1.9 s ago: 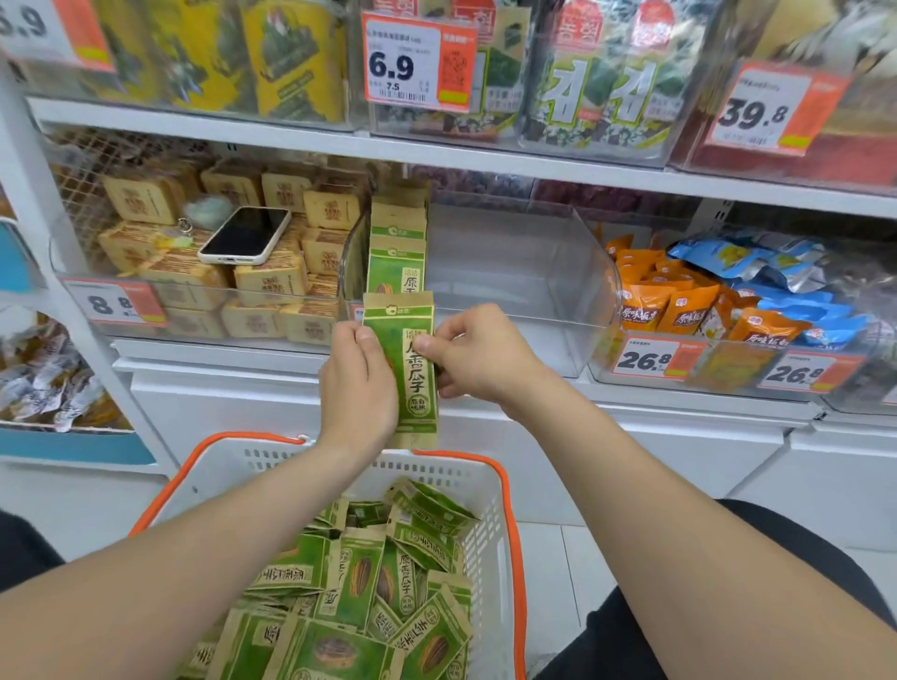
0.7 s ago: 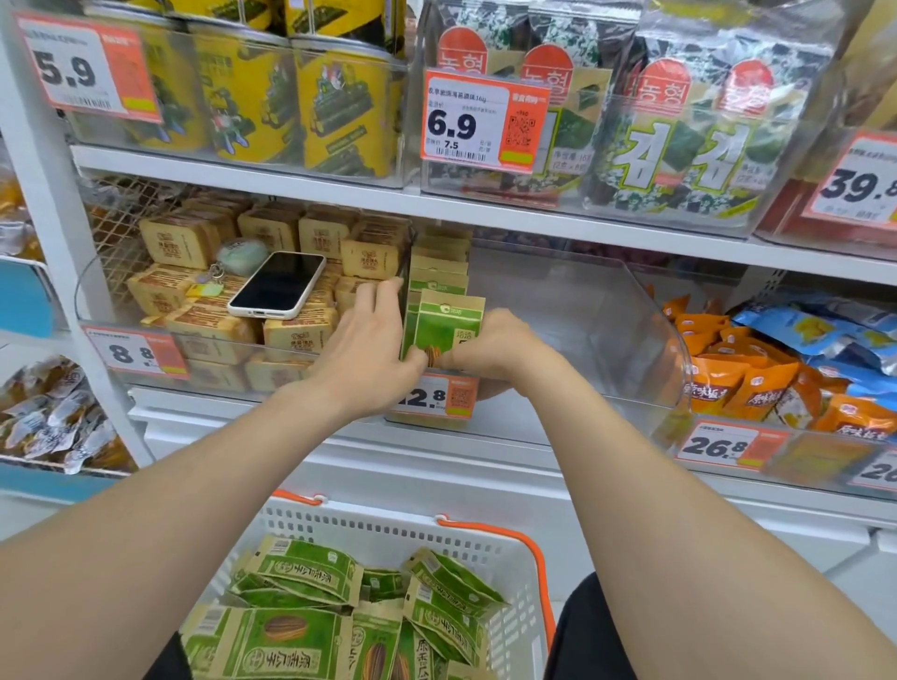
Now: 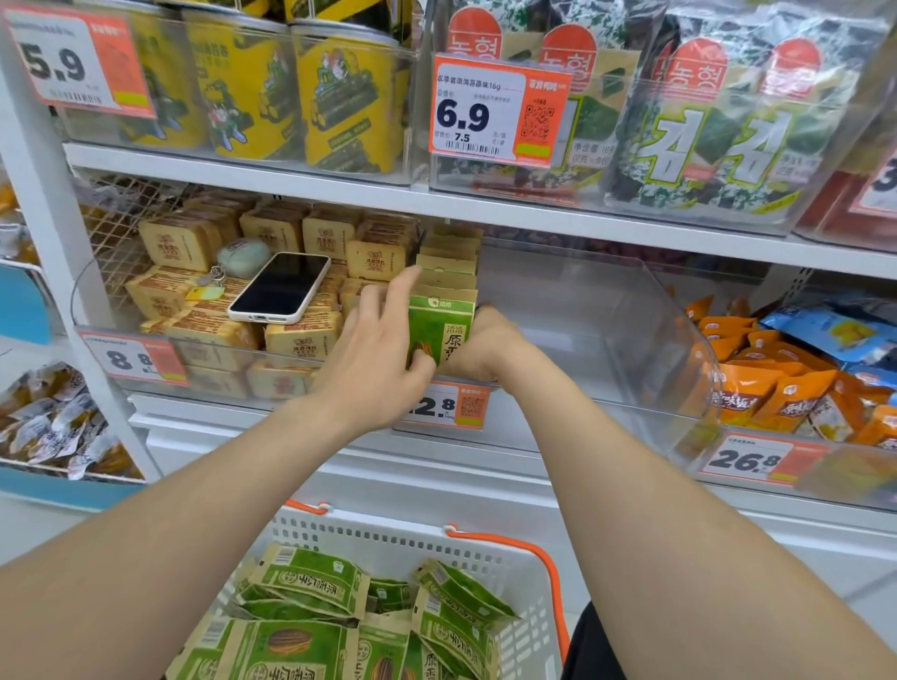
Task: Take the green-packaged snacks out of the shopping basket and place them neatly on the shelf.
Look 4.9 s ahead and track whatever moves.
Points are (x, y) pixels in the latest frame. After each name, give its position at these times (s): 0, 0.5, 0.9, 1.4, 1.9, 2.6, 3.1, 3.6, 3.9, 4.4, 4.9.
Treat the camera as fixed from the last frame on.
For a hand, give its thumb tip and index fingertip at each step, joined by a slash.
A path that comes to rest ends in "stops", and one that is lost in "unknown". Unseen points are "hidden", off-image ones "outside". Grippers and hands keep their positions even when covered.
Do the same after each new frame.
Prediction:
green sunflower seed packet: (439, 341) (443, 336) (448, 344) (442, 361) stops
green sunflower seed packet: (467, 593) (467, 593) (467, 593) (467, 593) (467, 593) (444, 599) (443, 613) (458, 492) (448, 419) (477, 306) (442, 342)
left hand: (422, 353)/(417, 269) (425, 349)/(429, 268) (425, 362)/(417, 284) (440, 483)/(439, 477) (418, 612)/(427, 585) (404, 580)/(402, 570) (388, 576)/(401, 562) (467, 541)/(443, 500) (444, 393)/(449, 431) (388, 378)/(396, 332) (408, 401)/(399, 318)
right hand: (406, 368)/(441, 343) (442, 364)/(443, 348) (466, 347)/(491, 356) (481, 462)/(473, 446) (494, 584)/(492, 594) (483, 629)/(464, 603) (446, 595)/(453, 597) (485, 501)/(461, 512) (487, 415)/(488, 433) (507, 323)/(523, 298) (482, 366)/(477, 324)

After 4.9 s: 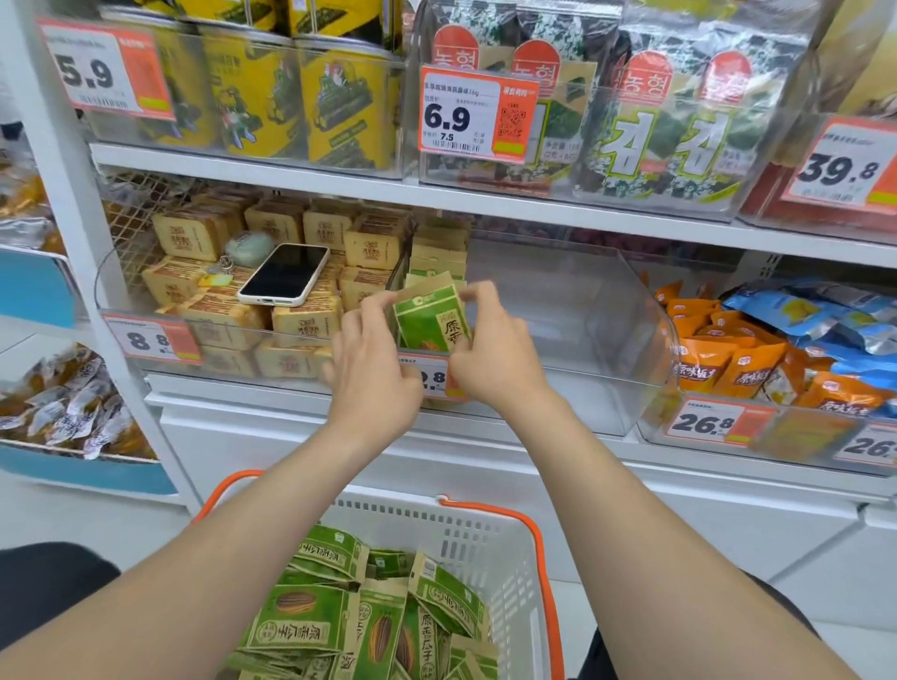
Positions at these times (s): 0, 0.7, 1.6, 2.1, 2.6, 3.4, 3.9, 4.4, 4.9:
green sunflower seed packet: (433, 322) (435, 325) (431, 323) (426, 320) (424, 321) (420, 328) (422, 306) stops
green sunflower seed packet: outside outside outside outside outside outside outside outside (396, 670)
left hand: (403, 373)/(394, 298) (394, 386)/(425, 295) (402, 380)/(376, 290) (404, 381)/(376, 290) (402, 378)/(376, 290) (389, 380)/(386, 356) (392, 590)/(406, 581) outside (399, 638)/(404, 633)
right hand: (468, 341)/(463, 304) (458, 341)/(465, 355) (420, 348)/(445, 328) (421, 355)/(446, 343) (412, 354)/(428, 341) (443, 345)/(446, 320) (484, 544)/(477, 548) (459, 629)/(450, 637) (469, 571)/(449, 562)

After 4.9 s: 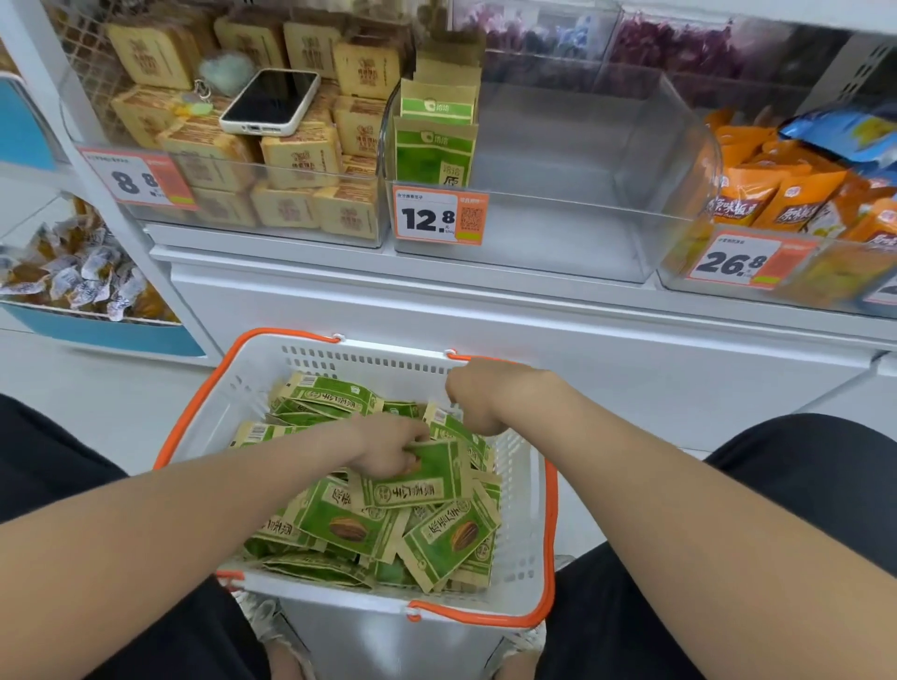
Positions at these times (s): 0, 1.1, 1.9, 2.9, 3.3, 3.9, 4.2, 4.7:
green sunflower seed packet: (412, 474) (499, 59) (440, 118) (436, 135) (420, 138) (428, 149) (429, 149) (422, 145)
left hand: (416, 460)/(420, 457) (383, 134)/(410, 126) (395, 192)/(402, 122) (411, 182)/(383, 103) (411, 162)/(389, 120) (400, 178)/(369, 112) (396, 200)/(377, 114) (390, 183)/(368, 107)
right hand: (479, 405)/(460, 401) (505, 124)/(519, 70) (459, 147)/(494, 166) (486, 177)/(477, 205) (460, 174)/(454, 197) (471, 189)/(463, 214) (469, 176)/(475, 213) (468, 226)/(480, 230)

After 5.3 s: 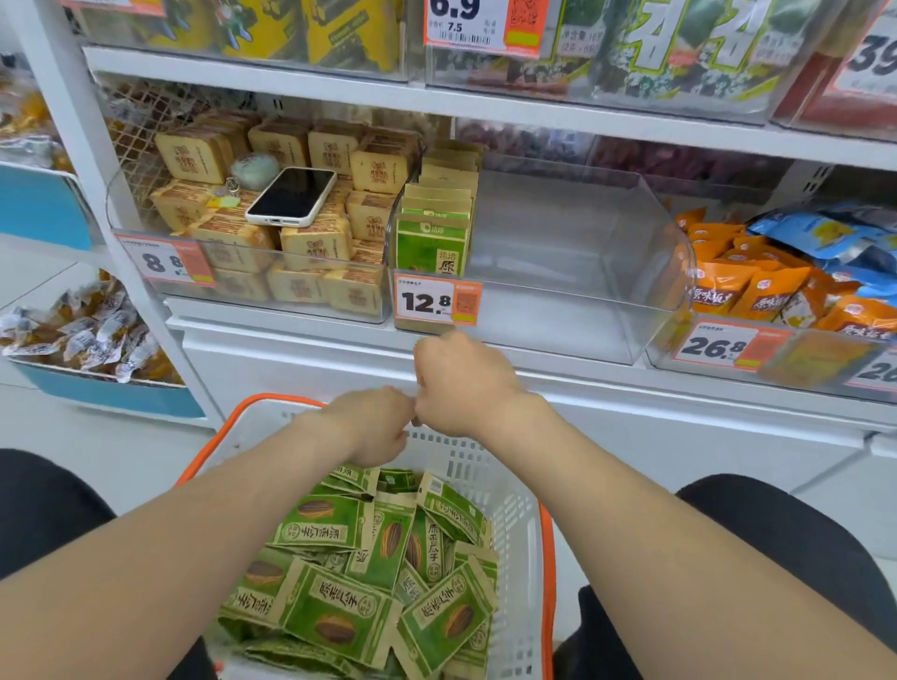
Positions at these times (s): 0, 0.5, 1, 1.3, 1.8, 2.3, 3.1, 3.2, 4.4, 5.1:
green sunflower seed packet: (317, 520) (317, 520) (334, 547) (381, 500) (427, 382) (462, 282) (499, 220) (493, 220) (501, 201) (501, 191)
left hand: (400, 425)/(405, 425) (296, 533)/(348, 488) (320, 554)/(349, 502) (386, 503)/(386, 484) (410, 330)/(429, 352) (429, 225)/(455, 274) (474, 221)/(468, 221) (471, 218)/(460, 208) (470, 262)/(404, 174) (469, 259)/(409, 180)
right hand: (423, 394)/(427, 379) (406, 474)/(405, 482) (398, 471)/(397, 478) (425, 445)/(425, 452) (441, 351)/(446, 350) (479, 249)/(480, 269) (497, 230)/(512, 221) (494, 217)/(509, 213) (508, 212)/(528, 199) (500, 236)/(504, 210)

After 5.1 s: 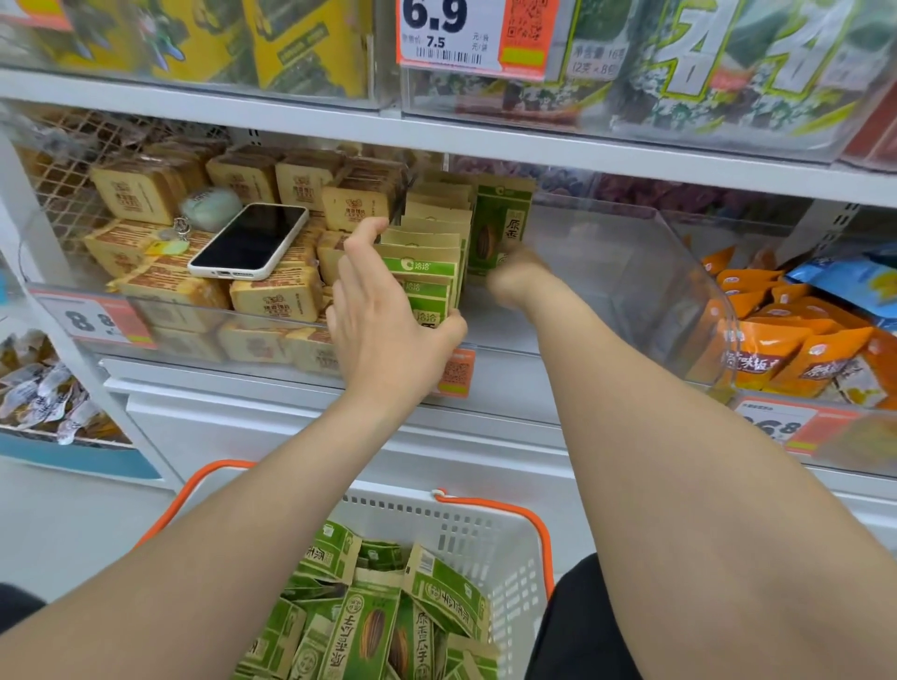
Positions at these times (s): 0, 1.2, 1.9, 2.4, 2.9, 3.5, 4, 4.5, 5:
green sunflower seed packet: (331, 551) (331, 551) (322, 559) (368, 525) (404, 466) (452, 350) (497, 315) (528, 246) (502, 238)
left hand: (459, 318)/(384, 226) (311, 570)/(337, 553) (301, 610)/(320, 540) (380, 496)/(386, 535) (404, 377)/(435, 424) (417, 286)/(412, 296) (486, 237)/(471, 267) (466, 306)/(436, 259) (462, 301)/(436, 259)
right hand: (497, 280)/(502, 248) (441, 586)/(447, 605) (369, 525)/(353, 512) (423, 485)/(394, 464) (401, 436)/(431, 379) (469, 300)/(459, 318) (537, 231)/(507, 296) (555, 214)/(576, 204) (517, 236)/(549, 219)

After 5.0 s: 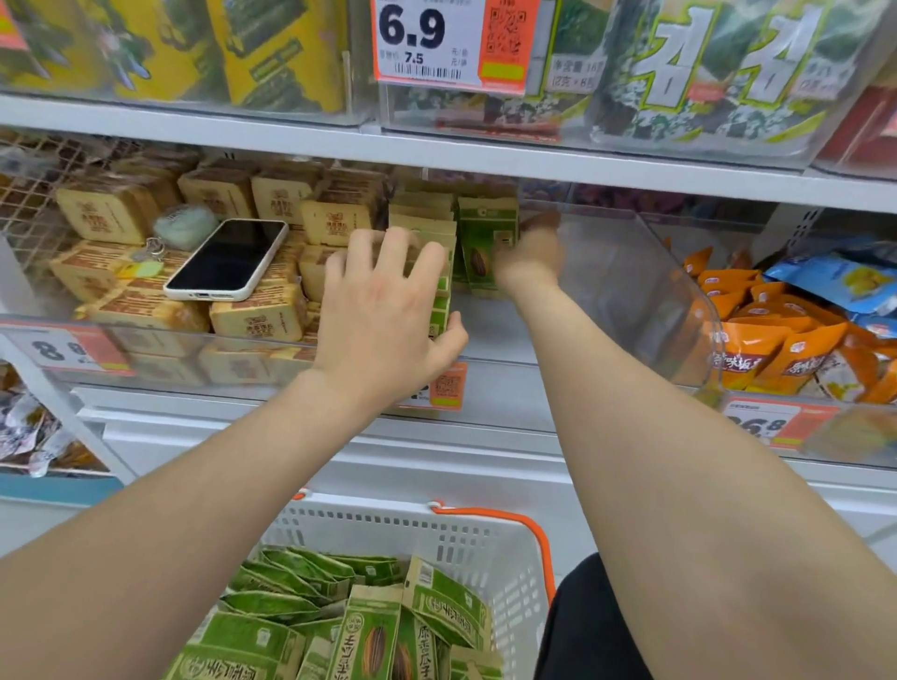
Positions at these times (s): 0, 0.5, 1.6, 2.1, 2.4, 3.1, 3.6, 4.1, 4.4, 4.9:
green sunflower seed packet: outside outside outside outside outside (440, 578) (434, 439) (531, 283) (517, 257) (483, 251)
left hand: (451, 315)/(422, 273) (450, 314)/(422, 271) (405, 532)/(383, 544) outside outside (406, 483)/(388, 498) (380, 378)/(403, 411) (456, 343)/(446, 283) (464, 330)/(399, 243) (458, 321)/(403, 252)
right hand: (501, 243)/(531, 225) (498, 239)/(503, 254) (396, 492)/(405, 472) (436, 670)/outside (434, 650)/(431, 662) (416, 591)/(428, 532) (454, 385)/(432, 404) (567, 240)/(572, 285) (538, 241)/(549, 241) (497, 247)/(543, 238)

